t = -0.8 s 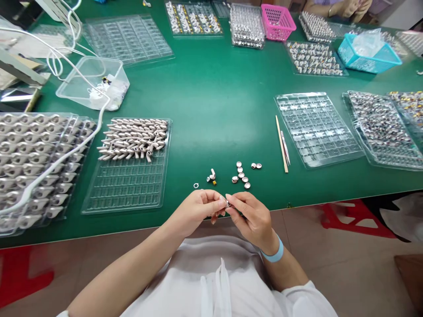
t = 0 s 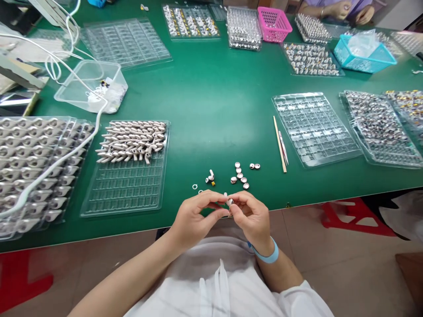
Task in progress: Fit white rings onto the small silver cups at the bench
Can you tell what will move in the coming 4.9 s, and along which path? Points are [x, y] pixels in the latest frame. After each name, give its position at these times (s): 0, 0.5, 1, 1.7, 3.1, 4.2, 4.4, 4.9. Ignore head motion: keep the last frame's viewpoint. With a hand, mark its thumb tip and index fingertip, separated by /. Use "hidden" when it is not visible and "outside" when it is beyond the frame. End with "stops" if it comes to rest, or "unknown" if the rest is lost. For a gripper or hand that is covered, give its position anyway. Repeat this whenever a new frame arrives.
small silver cup piece with white ring: [230, 203] [229, 205] [227, 205] [227, 205] [226, 207] stops
left hand: [226, 207]/[229, 201] [222, 207]/[230, 205] [222, 207]/[227, 205] [221, 209]/[230, 206] [222, 211]/[228, 210] [219, 212]/[227, 209] [217, 213]/[228, 211] [217, 211]/[229, 207]
right hand: [231, 205]/[226, 200] [232, 207]/[228, 200] [230, 210]/[228, 201] [230, 210]/[228, 202] [231, 210]/[224, 203] stops

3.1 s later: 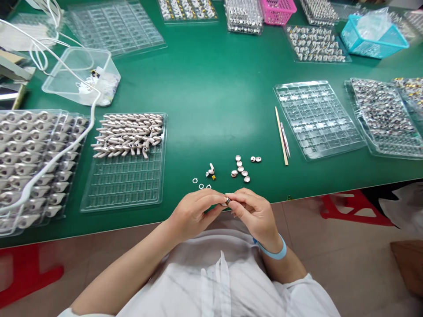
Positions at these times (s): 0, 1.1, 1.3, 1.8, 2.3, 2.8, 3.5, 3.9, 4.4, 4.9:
left hand: [223, 205]/[229, 203] [220, 206]/[228, 203] [218, 206]/[229, 204] [218, 205]/[230, 201] [219, 204]/[229, 200] [216, 204]/[228, 202] [216, 204]/[228, 201] [217, 205]/[227, 203] [215, 207]/[226, 206] [213, 206]/[225, 205]

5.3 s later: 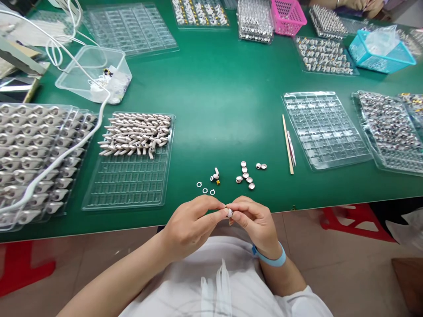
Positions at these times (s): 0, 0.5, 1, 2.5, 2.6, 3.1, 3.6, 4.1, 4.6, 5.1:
left hand: [216, 214]/[230, 214] [218, 216]/[230, 215] [219, 215]/[232, 214] [221, 216]/[231, 214] [220, 216]/[231, 215] [221, 216]/[230, 214] [221, 216]/[229, 215] [221, 215]/[232, 210] [222, 212]/[234, 206] [223, 212]/[234, 207]

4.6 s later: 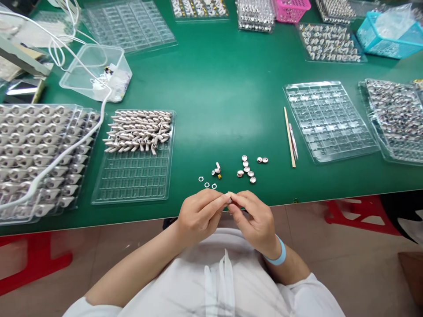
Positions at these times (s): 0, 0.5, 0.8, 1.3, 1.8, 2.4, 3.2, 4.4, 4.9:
left hand: [223, 204]/[235, 198] [224, 204]/[235, 199] [223, 206]/[233, 203] [222, 206]/[233, 204] [220, 207]/[230, 206] [222, 206]/[232, 202] [219, 203]/[228, 203] [220, 198]/[227, 201] [224, 203]/[231, 202]

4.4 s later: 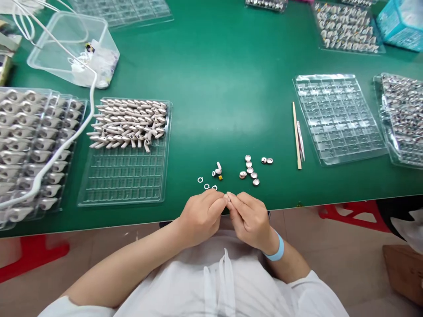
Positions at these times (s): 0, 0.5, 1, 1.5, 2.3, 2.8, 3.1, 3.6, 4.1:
small silver cup piece with white ring: [227, 199] [232, 205] [234, 206] [235, 205] [235, 206] [234, 208] [233, 207] [231, 204] [229, 201]
left hand: [221, 202]/[229, 206] [226, 209]/[234, 210] [228, 210]/[237, 212] [228, 211]/[237, 212] [227, 211]/[236, 212] [224, 213]/[236, 213] [225, 212]/[234, 219] [223, 208]/[232, 213] [222, 204]/[230, 209]
right hand: [232, 206]/[224, 195] [237, 211]/[230, 198] [239, 211]/[231, 196] [239, 211]/[229, 197] [238, 212]/[230, 199] [238, 214]/[229, 201] [236, 214]/[229, 201] [235, 211]/[227, 199] [232, 208]/[225, 197]

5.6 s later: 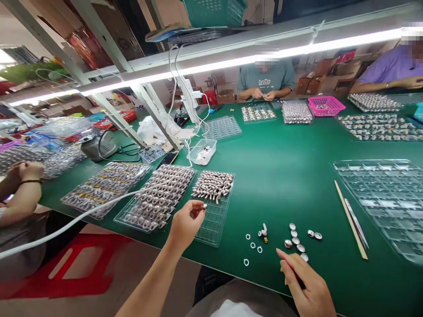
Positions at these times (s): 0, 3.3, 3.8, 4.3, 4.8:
small silver cup piece with white ring: [205, 206] [226, 191] hidden hidden hidden
left hand: [204, 209]/[204, 205] [225, 191]/[221, 194] [222, 190]/[221, 194] [221, 188]/[220, 191] [219, 195]/[217, 195]

